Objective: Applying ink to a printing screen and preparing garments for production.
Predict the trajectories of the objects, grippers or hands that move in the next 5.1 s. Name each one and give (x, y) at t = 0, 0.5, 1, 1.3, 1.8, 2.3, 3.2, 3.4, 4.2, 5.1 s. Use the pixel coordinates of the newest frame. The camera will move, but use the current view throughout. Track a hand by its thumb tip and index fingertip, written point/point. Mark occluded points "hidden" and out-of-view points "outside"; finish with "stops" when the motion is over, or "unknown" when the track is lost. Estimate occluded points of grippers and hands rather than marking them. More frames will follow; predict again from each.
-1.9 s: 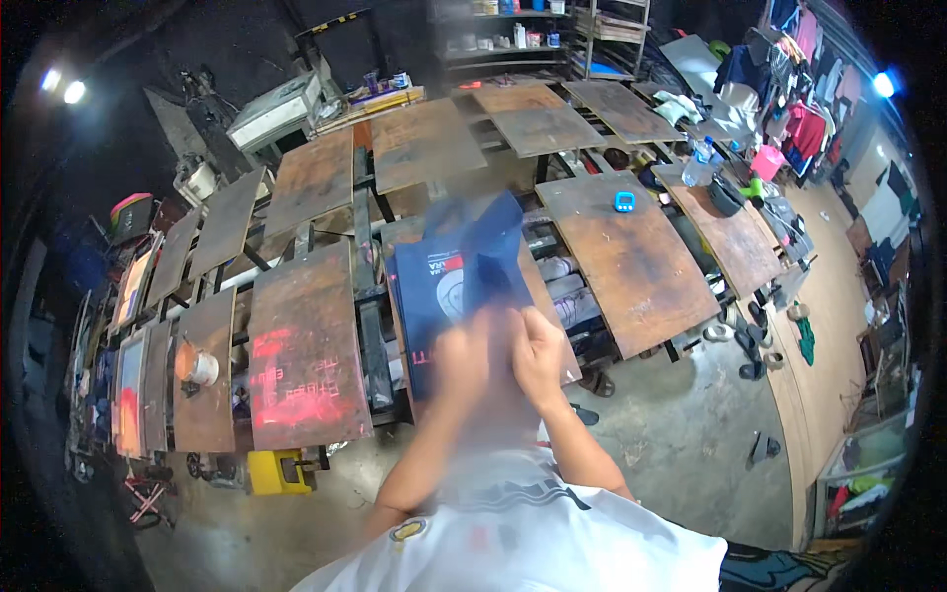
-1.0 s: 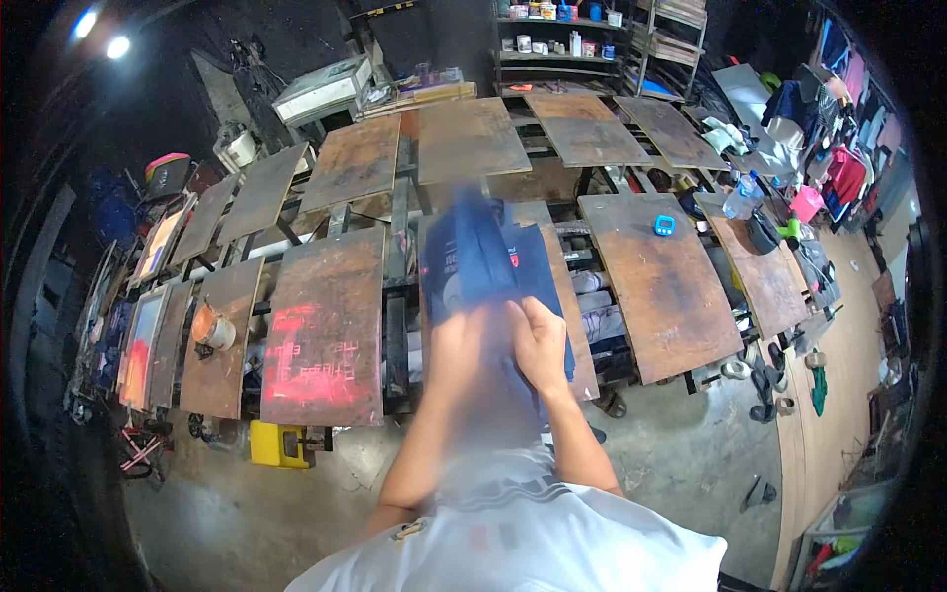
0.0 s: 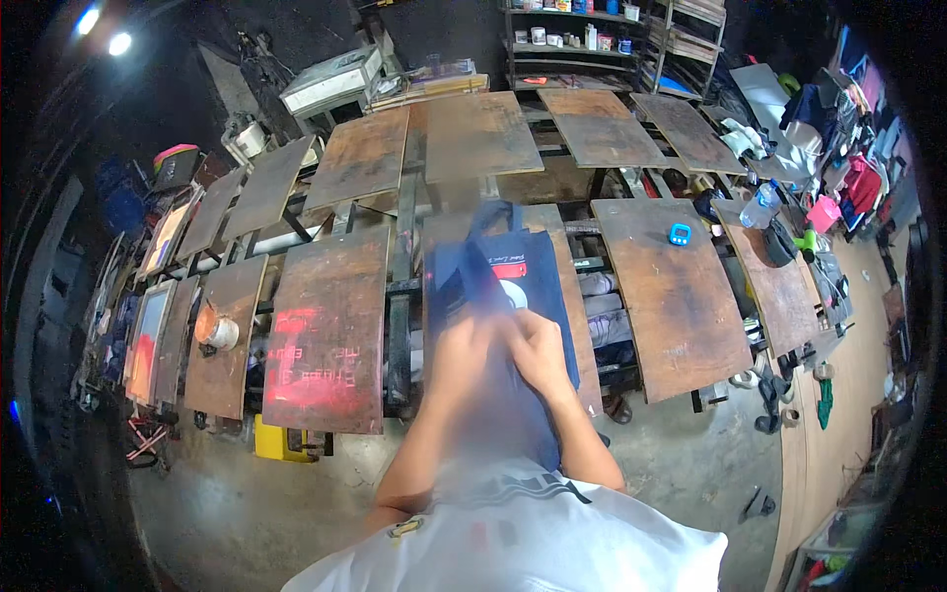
navy printed tote bag: (482, 311) (486, 304) (481, 319) (506, 301) (498, 289) (490, 297) (497, 299) (474, 309) (497, 308) (457, 331)
left hand: (486, 318)/(482, 335) (484, 316)/(484, 337) (468, 298)/(474, 308) (507, 322)/(500, 333) (482, 312)/(477, 323) (475, 312)/(473, 329) (491, 334)/(488, 342) (487, 342)/(488, 353) (507, 352)/(515, 342) (456, 375)/(462, 372)
right hand: (501, 318)/(516, 332) (511, 311)/(522, 326) (502, 343)/(515, 351) (531, 322)/(539, 337) (516, 322)/(523, 335) (514, 330)/(516, 327) (511, 333)/(516, 339) (506, 340)/(515, 357) (543, 340)/(528, 358) (477, 373)/(474, 374)

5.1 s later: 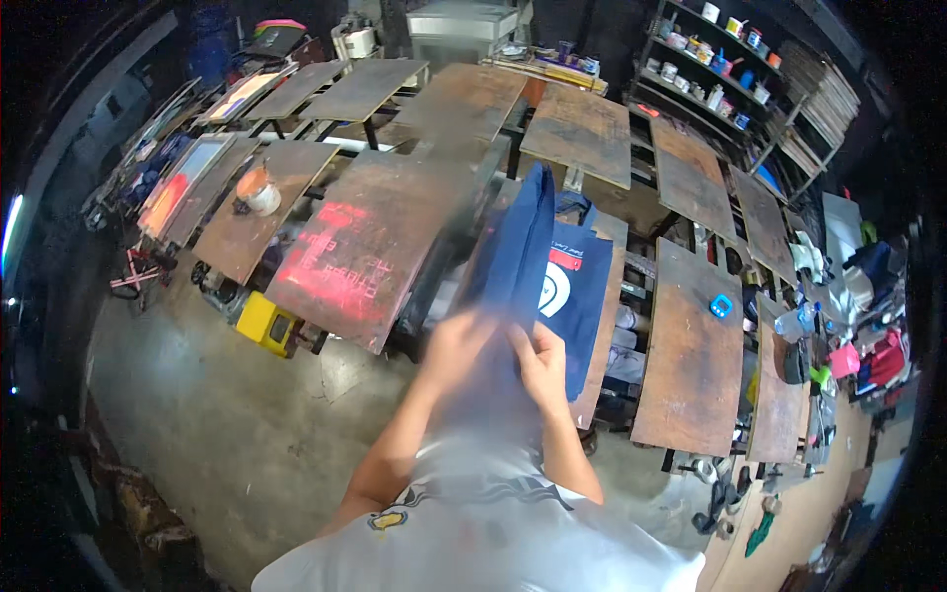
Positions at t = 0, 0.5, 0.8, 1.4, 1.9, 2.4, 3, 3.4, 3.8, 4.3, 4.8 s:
navy printed tote bag: (512, 281) (460, 290) (430, 288) (422, 298) (413, 308) (403, 383) (425, 442) (437, 454) (436, 498) (440, 493) (391, 485)
left hand: (492, 321)/(496, 321) (427, 312)/(430, 307) (414, 334)/(408, 301) (407, 316)/(419, 303) (394, 329)/(393, 306) (332, 379)/(331, 366) (316, 426)/(313, 402) (303, 438)/(284, 408) (257, 465)/(279, 440) (312, 466)/(316, 467) (269, 419)/(279, 428)
right hand: (513, 328)/(506, 329) (426, 339)/(441, 343) (423, 310)/(435, 304) (388, 343)/(400, 336) (419, 378)/(410, 340) (477, 432)/(466, 416) (556, 465)/(548, 449) (560, 467)/(564, 458) (562, 501)/(568, 493) (570, 478)/(573, 464) (543, 500)/(558, 460)

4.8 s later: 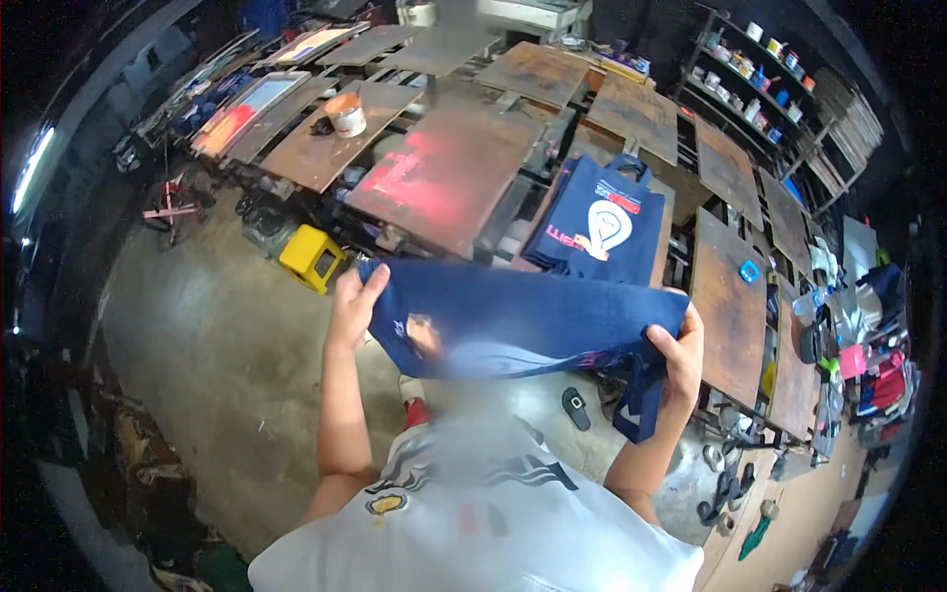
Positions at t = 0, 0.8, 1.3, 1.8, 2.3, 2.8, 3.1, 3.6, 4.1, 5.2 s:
navy printed tote bag: (518, 320) (356, 259) (353, 232) (424, 183) (428, 131) (438, 115) (434, 172) (422, 137) (451, 185) (430, 159)
left hand: (383, 264)/(388, 279) (260, 265)/(273, 263) (271, 249)/(284, 249) (338, 184)/(350, 191) (359, 104)/(370, 112) (372, 121)/(377, 117) (372, 176)/(378, 174) (379, 97)/(386, 100) (405, 138)/(409, 143) (377, 113)/(382, 115)
right hand: (658, 322)/(662, 298) (465, 195)/(461, 190) (453, 185)/(456, 173) (536, 143)/(538, 139) (532, 117)/(532, 116) (501, 175)/(499, 170) (461, 239)/(464, 231) (518, 164)/(521, 159) (549, 171)/(549, 169) (519, 147)/(524, 144)

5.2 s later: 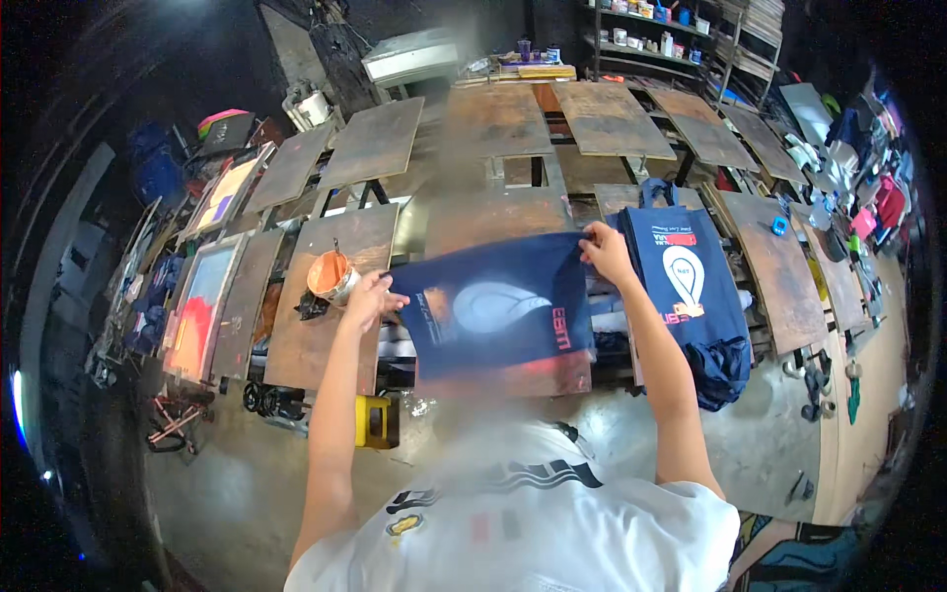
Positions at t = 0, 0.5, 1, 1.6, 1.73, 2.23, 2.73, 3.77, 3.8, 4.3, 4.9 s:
navy printed tote bag: (493, 306) (473, 281) (482, 328) (485, 326) (483, 325) (507, 296) (423, 370) (509, 322) (513, 322) (484, 291) (489, 331)
left hand: (390, 276)/(393, 273) (362, 310)/(368, 301) (350, 299)/(359, 295) (401, 368)/(402, 368) (409, 347)/(410, 344) (474, 355)/(477, 342) (403, 331)/(432, 333) (441, 339)/(437, 331) (436, 338)/(431, 331) (394, 331)/(383, 314) (416, 379)/(405, 369)
right hand: (582, 244)/(584, 238) (593, 241)/(593, 236) (559, 242)/(563, 244) (595, 335)/(597, 328) (572, 350)/(577, 342) (505, 329)/(507, 316) (455, 373)/(433, 369) (566, 354)/(561, 341) (569, 354)/(563, 342) (564, 294)/(563, 286) (570, 368)/(577, 343)

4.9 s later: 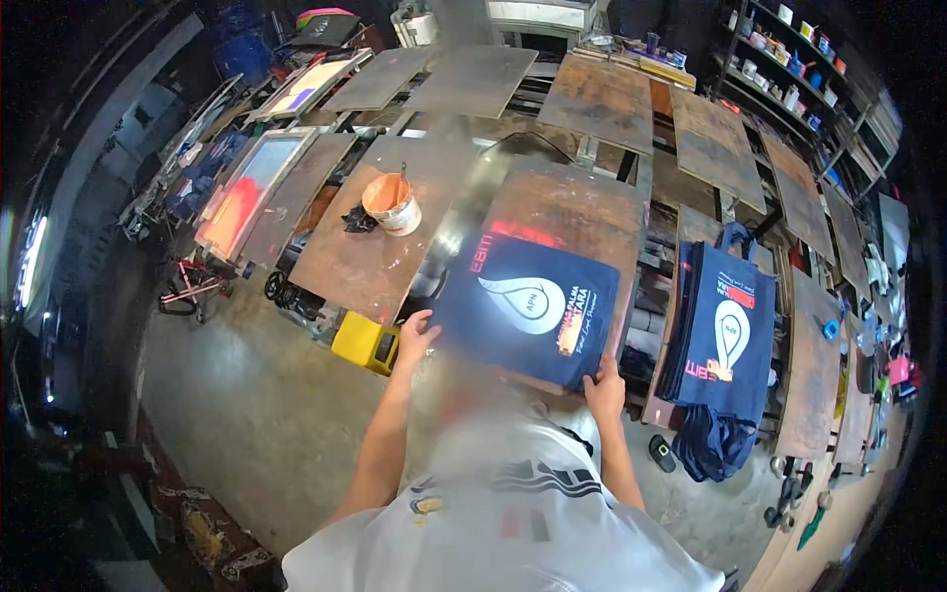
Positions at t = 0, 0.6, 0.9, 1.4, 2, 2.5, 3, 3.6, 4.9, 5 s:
left hand: (438, 326)/(432, 312) (433, 335)/(431, 330) (430, 334)/(429, 332) (428, 330)/(426, 326) (421, 330)/(419, 326) (414, 326)/(409, 323) (414, 323)/(410, 326) (418, 327)/(416, 327) (476, 298)/(494, 310) (478, 299)/(495, 313)
right hand: (588, 376)/(604, 355) (581, 390)/(600, 370) (581, 390)/(599, 374) (578, 391)/(598, 371) (569, 390)/(586, 369) (562, 389)/(575, 364) (559, 386)/(573, 364) (563, 386)/(575, 364) (470, 328)/(480, 304) (467, 329)/(478, 304)

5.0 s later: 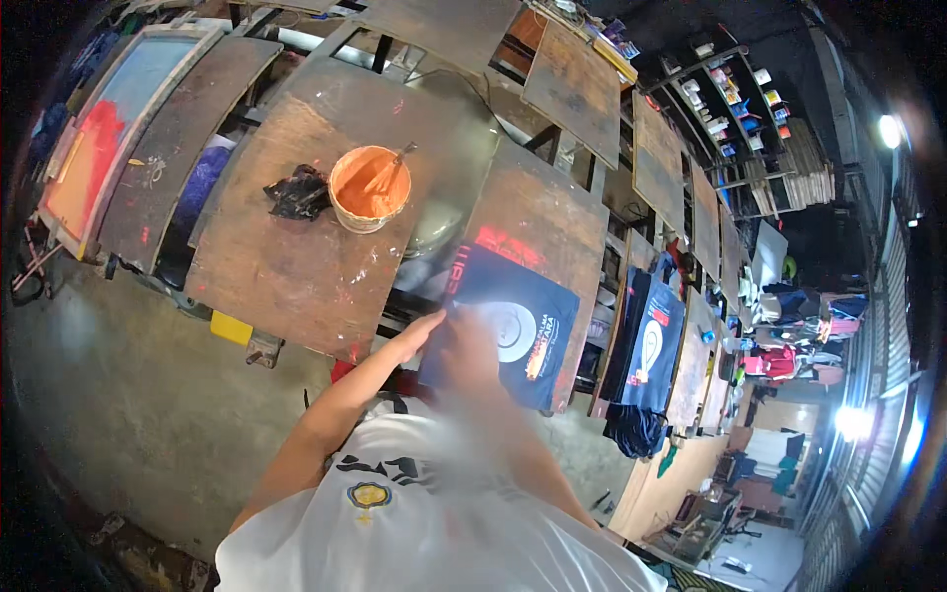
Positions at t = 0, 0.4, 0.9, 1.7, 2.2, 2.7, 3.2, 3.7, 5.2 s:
left hand: (441, 310)/(453, 320) (485, 334)/(487, 304) (477, 348)/(484, 324) (494, 364)/(505, 320) (493, 352)/(498, 314) (489, 358)/(489, 327) (473, 326)/(471, 294) (503, 309)/(510, 274) (443, 361)/(441, 328)
right hand: (443, 352)/(452, 322) (477, 327)/(481, 311) (498, 314)/(520, 287) (519, 397)/(550, 347) (514, 395)/(546, 344) (516, 395)/(548, 345) (530, 374)/(554, 323) (540, 359)/(550, 296) (499, 432)/(510, 394)

